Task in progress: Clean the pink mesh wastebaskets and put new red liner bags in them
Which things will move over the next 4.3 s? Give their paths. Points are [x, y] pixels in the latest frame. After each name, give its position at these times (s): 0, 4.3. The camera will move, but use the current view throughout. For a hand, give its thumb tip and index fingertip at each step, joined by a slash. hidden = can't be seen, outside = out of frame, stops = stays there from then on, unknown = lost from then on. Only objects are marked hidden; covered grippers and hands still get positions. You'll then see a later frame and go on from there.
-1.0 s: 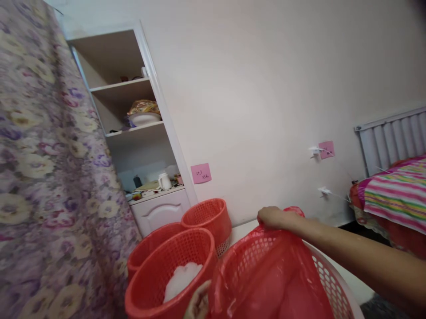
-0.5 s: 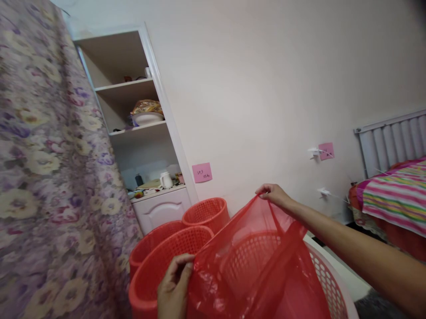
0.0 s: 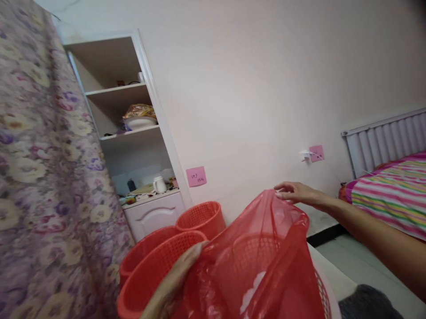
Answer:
red plastic liner bag: [253, 264] [268, 281]
left hand: [203, 246]/[210, 244] [266, 300]/[262, 270]

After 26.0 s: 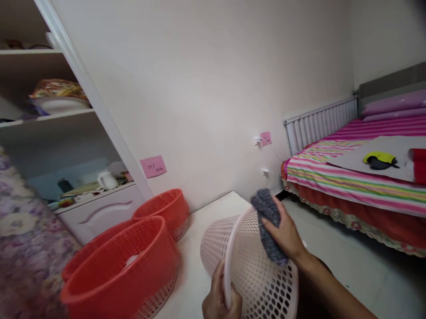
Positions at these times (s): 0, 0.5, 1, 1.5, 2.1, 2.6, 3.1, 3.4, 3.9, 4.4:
pale pink mesh wastebasket: [246, 261] [245, 266] [243, 270] [236, 272] [242, 275] [233, 274] [232, 275] [230, 276] [229, 282] [237, 264]
dark gray cleaning cloth: [270, 224] [280, 230] [264, 245] [283, 252] [256, 252] [287, 272] [242, 269] [274, 256] [289, 266] [255, 292]
right hand: [265, 221]/[270, 198] [278, 229]/[275, 211] [262, 247]/[255, 222] [279, 252]/[277, 236] [266, 261]/[252, 236] [282, 259]/[284, 252] [258, 270]/[241, 250] [272, 253]/[267, 239] [283, 257]/[287, 246] [268, 313]/[253, 290]

